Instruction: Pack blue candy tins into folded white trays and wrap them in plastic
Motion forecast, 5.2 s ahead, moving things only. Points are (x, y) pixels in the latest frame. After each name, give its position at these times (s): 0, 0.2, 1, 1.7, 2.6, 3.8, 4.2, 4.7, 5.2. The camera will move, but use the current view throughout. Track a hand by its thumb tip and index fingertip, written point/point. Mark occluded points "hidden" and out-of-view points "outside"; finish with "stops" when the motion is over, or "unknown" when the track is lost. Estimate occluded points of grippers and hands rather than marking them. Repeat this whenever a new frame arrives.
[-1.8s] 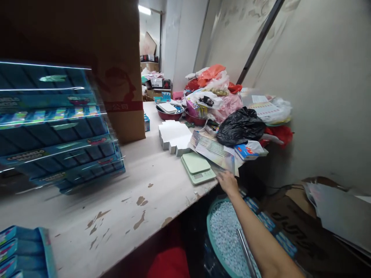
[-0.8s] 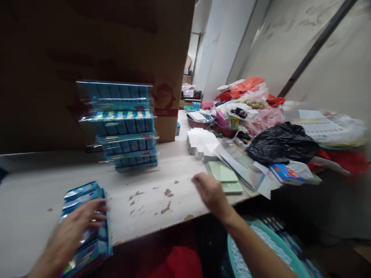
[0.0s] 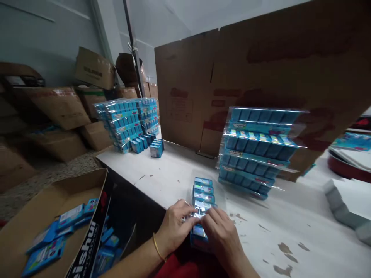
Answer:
clear plastic bag: (206, 202) (200, 199) (202, 193) (194, 149) (198, 177) (199, 172) stops
left hand: (200, 221)/(202, 213) (199, 225)/(199, 217) (181, 202)/(179, 190) (181, 152)/(181, 153) unknown
right hand: (204, 217)/(206, 227) (202, 219)/(204, 225) (230, 208)/(230, 201) (208, 149)/(210, 147) (210, 185)/(208, 190) (212, 184)/(209, 185) (212, 183)/(209, 186) (211, 182)/(209, 181) (210, 186)/(206, 182)

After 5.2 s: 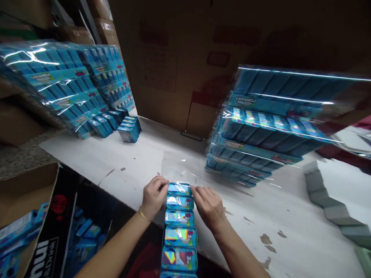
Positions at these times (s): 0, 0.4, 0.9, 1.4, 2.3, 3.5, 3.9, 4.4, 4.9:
tray of blue candy tins: (180, 229) (180, 229) (180, 229) (180, 229) (186, 218) (187, 219) (186, 224) (185, 222) (183, 218)
clear plastic bag: (181, 170) (180, 176) (182, 193) (186, 224) (188, 215) (190, 218) (189, 223) (187, 220) (183, 214)
left hand: (167, 184)/(169, 184) (164, 205)/(165, 203) (164, 223)/(161, 228) unknown
right hand: (196, 194)/(191, 188) (198, 208)/(196, 202) (201, 229)/(202, 235) outside (161, 268)/(160, 277) (242, 230)/(232, 220) (233, 225)/(229, 220) (229, 217)/(225, 214) (199, 203)/(200, 189)

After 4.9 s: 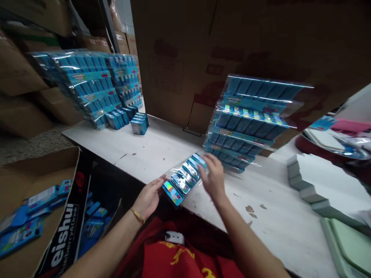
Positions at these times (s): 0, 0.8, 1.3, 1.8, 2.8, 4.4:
tray of blue candy tins: (185, 178) (187, 174) (181, 180) (182, 177) (182, 179) (175, 169)
clear plastic bag: (185, 178) (186, 174) (181, 178) (182, 176) (182, 179) (174, 171)
left hand: (165, 179)/(167, 177) (165, 183)/(164, 172) (165, 195)/(169, 187) (177, 184)/(176, 186) (163, 201)/(160, 185) (153, 176)/(153, 175)
right hand: (198, 168)/(198, 159) (182, 200)/(179, 191) (188, 207)/(180, 199) (187, 203)/(179, 196) (194, 216)/(198, 202) (170, 195)/(169, 197)

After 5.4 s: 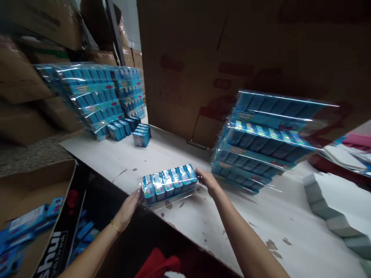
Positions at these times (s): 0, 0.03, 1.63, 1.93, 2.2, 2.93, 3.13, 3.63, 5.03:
tray of blue candy tins: (170, 185) (170, 184) (301, 111) (291, 112) (297, 117) stops
clear plastic bag: (170, 186) (170, 186) (296, 111) (290, 111) (298, 116) stops
white foldable cardboard tray: hidden hidden outside outside outside (245, 224) (186, 230) (183, 224) (184, 206)
left hand: (143, 191)/(148, 187) (144, 193)/(148, 188) (279, 99)/(269, 80) (259, 121)/(278, 100) (264, 136)/(279, 109) (160, 242)/(145, 215) (149, 251)/(135, 226) (153, 238)/(165, 232) (178, 221)/(175, 223)
right hand: (197, 168)/(193, 174) (197, 169)/(194, 173) outside/(370, 179) (354, 217)/(362, 219) (350, 215)/(360, 219) unknown

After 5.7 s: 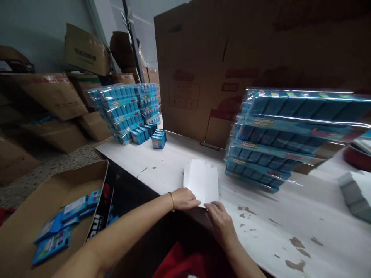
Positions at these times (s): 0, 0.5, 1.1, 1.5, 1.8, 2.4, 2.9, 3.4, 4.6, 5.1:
white foldable cardboard tray: (201, 184) (198, 182) (199, 183) (202, 184) (203, 188) (194, 212) (191, 218) (192, 218) (192, 225) (192, 228)
left hand: (198, 207)/(193, 209) (192, 200)/(195, 195) (197, 210)/(198, 211) (195, 211)/(198, 214) (200, 215)/(200, 217) (182, 179)/(184, 176) (182, 185)/(186, 181) (182, 185)/(186, 182) (192, 191)/(189, 189) (191, 188)/(190, 192)
right hand: (207, 210)/(203, 205) (211, 206)/(205, 194) (209, 208)/(202, 197) (210, 207)/(202, 198) (217, 205)/(210, 198) (192, 227)/(191, 225) (202, 191)/(197, 193) (196, 194)/(191, 195) (203, 191)/(203, 184) (200, 194)/(201, 195)

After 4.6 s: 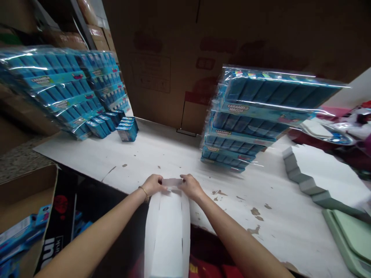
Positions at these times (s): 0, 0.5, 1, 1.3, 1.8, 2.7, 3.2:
white foldable cardboard tray: (168, 230) (168, 234) (162, 212) (175, 187) (175, 188) (169, 175) (177, 188)
left hand: (168, 189)/(165, 186) (166, 187)/(166, 189) (163, 191)/(165, 182) (168, 219)/(172, 202) (166, 202)/(167, 204) (169, 197)/(172, 187) (167, 181)/(168, 175)
right hand: (180, 186)/(180, 178) (176, 191)/(178, 191) (186, 187)/(183, 184) (202, 189)/(200, 188) (186, 207)/(187, 202) (186, 168)/(183, 165) (190, 176)/(183, 172)

